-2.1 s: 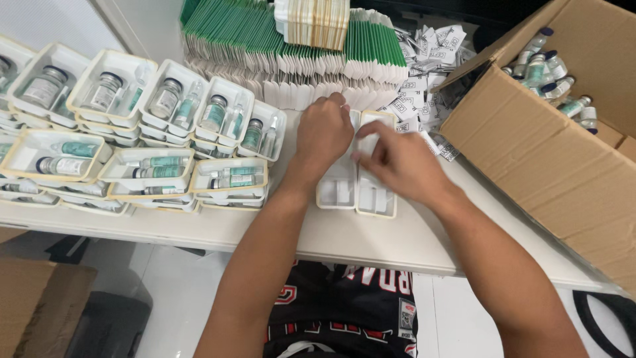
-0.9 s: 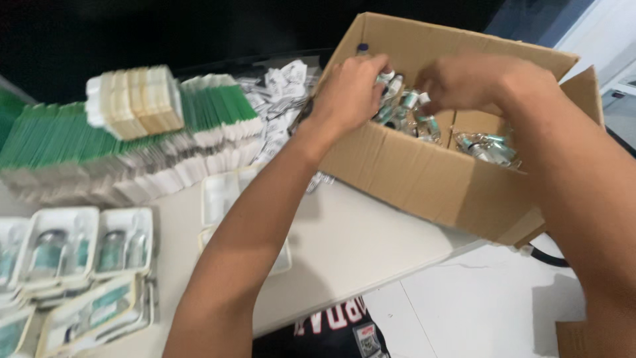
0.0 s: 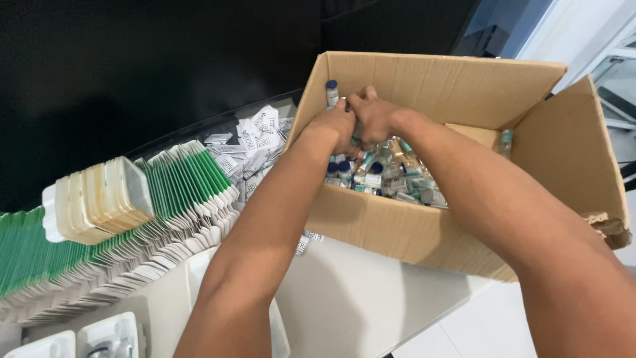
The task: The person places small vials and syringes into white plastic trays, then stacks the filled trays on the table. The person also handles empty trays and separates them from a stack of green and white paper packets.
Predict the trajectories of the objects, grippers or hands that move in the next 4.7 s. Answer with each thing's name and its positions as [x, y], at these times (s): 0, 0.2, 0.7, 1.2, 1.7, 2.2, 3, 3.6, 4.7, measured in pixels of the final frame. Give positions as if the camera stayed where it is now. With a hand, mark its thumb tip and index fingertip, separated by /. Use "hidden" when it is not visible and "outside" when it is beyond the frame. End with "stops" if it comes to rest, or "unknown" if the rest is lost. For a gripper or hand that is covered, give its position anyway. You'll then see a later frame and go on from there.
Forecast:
blue-capped glass vial: hidden hidden hidden hidden [364, 81] [362, 68] [351, 63] [371, 65] [379, 61]
blue-capped glass vial: hidden hidden hidden hidden hidden hidden hidden [343, 70] [360, 79]
blue-capped glass vial: hidden hidden [357, 130] [353, 120] [329, 68] [328, 69] [316, 56] [317, 57] [329, 63]
blue-capped glass vial: hidden hidden hidden hidden [363, 65] [370, 50] [365, 38] [388, 39] [396, 44]
left hand: [358, 160]/[353, 113] [356, 153]/[354, 124] [354, 150]/[352, 125] [340, 132]/[349, 109] [344, 65]/[342, 66] [342, 60]/[349, 58] [332, 47]/[338, 44] [337, 55]/[335, 44] [348, 57]/[354, 68]
right hand: [366, 149]/[349, 105] [367, 152]/[348, 109] [363, 149]/[349, 109] [363, 137]/[358, 129] [368, 71]/[360, 71] [373, 59]/[360, 53] [354, 41]/[342, 51] [370, 41]/[364, 51] [366, 60]/[367, 58]

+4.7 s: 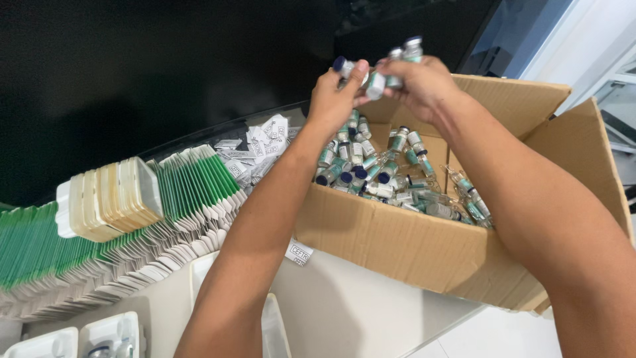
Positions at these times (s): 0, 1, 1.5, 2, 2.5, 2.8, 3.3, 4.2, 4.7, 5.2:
blue-capped glass vial: [395, 68] [389, 59] hidden hidden hidden hidden hidden [259, 245] [240, 264] [240, 264]
blue-capped glass vial: [375, 85] [371, 80] [371, 88] [391, 82] [380, 83] hidden hidden [174, 248] [184, 254] [197, 278]
blue-capped glass vial: [345, 68] hidden hidden [359, 88] [365, 94] [304, 79] [170, 248] [154, 281] [164, 279] [114, 295]
blue-capped glass vial: [412, 51] [405, 55] [393, 61] [413, 51] [397, 53] [321, 55] [259, 150] [180, 269] [188, 273] [178, 279]
left hand: [365, 62]/[369, 74] [357, 64]/[362, 78] [351, 78]/[363, 83] [377, 94]/[374, 62] [387, 67]/[371, 42] [336, 61]/[333, 47] [147, 214]/[153, 215] [131, 275]/[133, 258] [141, 267]/[151, 257] [107, 286]/[129, 283]
right hand: [382, 65]/[383, 64] [373, 62]/[368, 65] [366, 68]/[367, 68] [388, 62]/[385, 64] [374, 69]/[375, 61] [306, 96]/[325, 65] [170, 272]/[134, 231] [228, 302]/[205, 289] [182, 311]/[166, 286] [186, 319]/[171, 296]

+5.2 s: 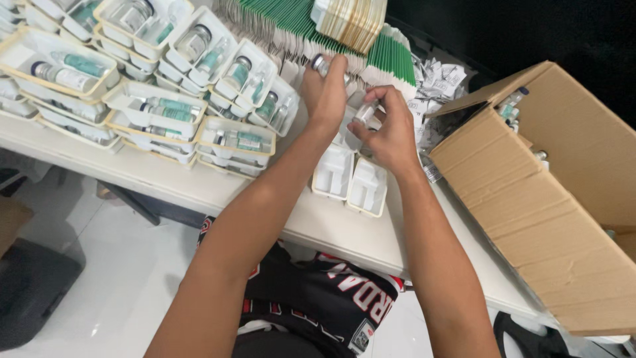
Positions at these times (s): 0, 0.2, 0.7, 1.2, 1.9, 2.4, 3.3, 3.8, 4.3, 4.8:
blue-capped glass vial: [364, 114] [348, 123] [343, 124] stops
blue-capped glass vial: [326, 68] [328, 67] hidden hidden [326, 174] [330, 172] [337, 168] [337, 168] hidden hidden
blue-capped glass vial: [355, 102] [357, 100] [362, 92] [373, 130] [364, 177] [366, 186] [366, 186] [366, 186] [366, 186] hidden
left hand: [341, 56]/[341, 70] [343, 55]/[341, 67] [390, 77]/[387, 97] [371, 111]/[356, 110] [344, 176]/[330, 145] [448, 61]/[421, 48] [614, 335]/[585, 296] outside [611, 165]/[611, 156] [584, 192]/[587, 188]
right hand: [352, 127]/[369, 102] [336, 141]/[350, 108] [356, 122]/[380, 106] [370, 151]/[386, 118] [373, 202]/[373, 165] [415, 106]/[431, 72] [559, 159]/[563, 157] [542, 186]/[535, 173] [600, 208]/[600, 198] [570, 237]/[579, 243]

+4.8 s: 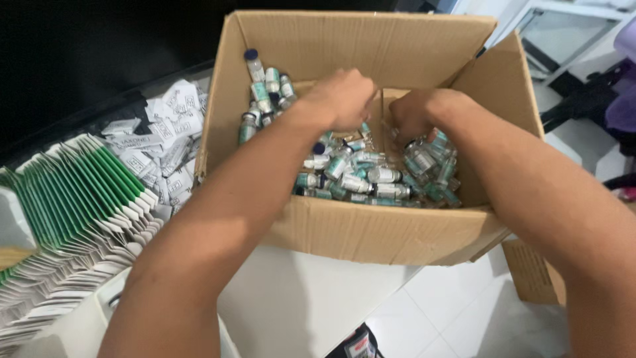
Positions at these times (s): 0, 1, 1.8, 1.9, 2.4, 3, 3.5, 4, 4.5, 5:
teal-labeled glass ampoule: hidden [388, 119] [376, 101] [374, 102] [371, 93] [367, 91] [367, 102] [368, 103] [355, 98] [276, 119]
teal-labeled glass ampoule: hidden hidden hidden hidden hidden hidden hidden hidden [378, 95] [320, 70]
teal-labeled glass ampoule: hidden hidden [364, 58] [361, 62] [359, 57] [354, 57] [365, 63] [366, 66] [355, 61] [223, 165]
left hand: [365, 111]/[365, 101] [380, 116]/[371, 76] [397, 86]/[389, 78] [396, 80]/[385, 76] [389, 73]/[377, 78] [384, 62]/[373, 70] [401, 78]/[381, 83] [395, 75]/[387, 83] [384, 71]/[378, 70] [302, 55]/[309, 60]
right hand: [399, 151]/[411, 138] [397, 133]/[391, 113] [374, 42]/[376, 23] [403, 8]/outside [424, 185]/[428, 169] [422, 74]/[427, 66] [408, 145]/[428, 137] [406, 134]/[401, 128] [386, 67]/[384, 61] [292, 167]/[295, 94]

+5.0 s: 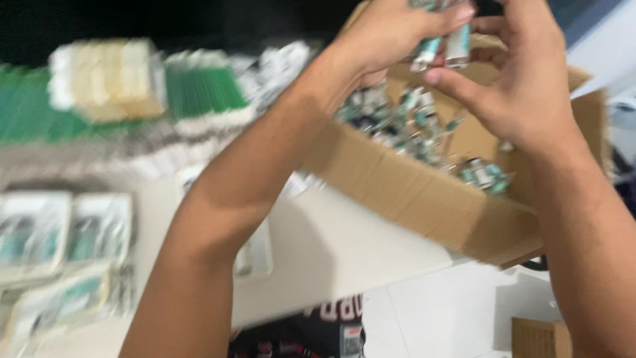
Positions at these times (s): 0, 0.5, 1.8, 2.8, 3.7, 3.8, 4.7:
teal-labeled glass ampoule: [427, 50] [46, 305] [82, 276] [79, 289] outside stops
teal-labeled glass ampoule: [458, 42] [201, 160] [224, 179] [216, 207] [209, 211] stops
teal-labeled glass ampoule: [350, 87] [162, 116] hidden [197, 172] [241, 246] stops
left hand: [461, 17]/[459, 26] [192, 140]/[187, 117] [198, 181]/[186, 177] [184, 181]/[206, 184] [194, 215]/[198, 208] [195, 227]/[199, 219] [203, 237]/[191, 225]
right hand: [432, 77]/[467, 21] [203, 198]/[144, 137] [213, 213]/[201, 169] [197, 220]/[183, 169] [245, 294]/[222, 252] [245, 298]/[221, 255] [238, 291]/[220, 251]

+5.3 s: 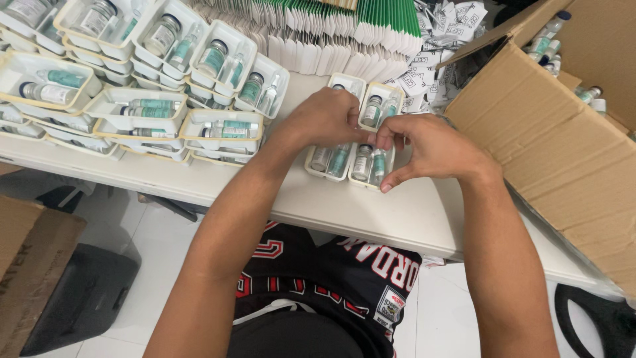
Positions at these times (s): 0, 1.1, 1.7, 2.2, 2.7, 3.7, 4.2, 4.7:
teal-labeled glass ampoule: hidden [349, 109] [352, 106] [352, 103] [352, 101] [352, 101] [352, 101] [360, 101]
left hand: [368, 144]/[346, 130] [330, 101]/[342, 92] [337, 110]/[344, 96] [372, 126]/[362, 102] [329, 107]/[337, 89] [346, 147]/[357, 69] [339, 116]/[341, 113] [335, 114]/[341, 109]
right hand: [384, 192]/[385, 151] [407, 118]/[401, 105] [409, 113]/[397, 98] [404, 111]/[395, 93] [396, 113]/[396, 108] [385, 164]/[397, 77] [396, 142]/[395, 118] [400, 122]/[405, 113]

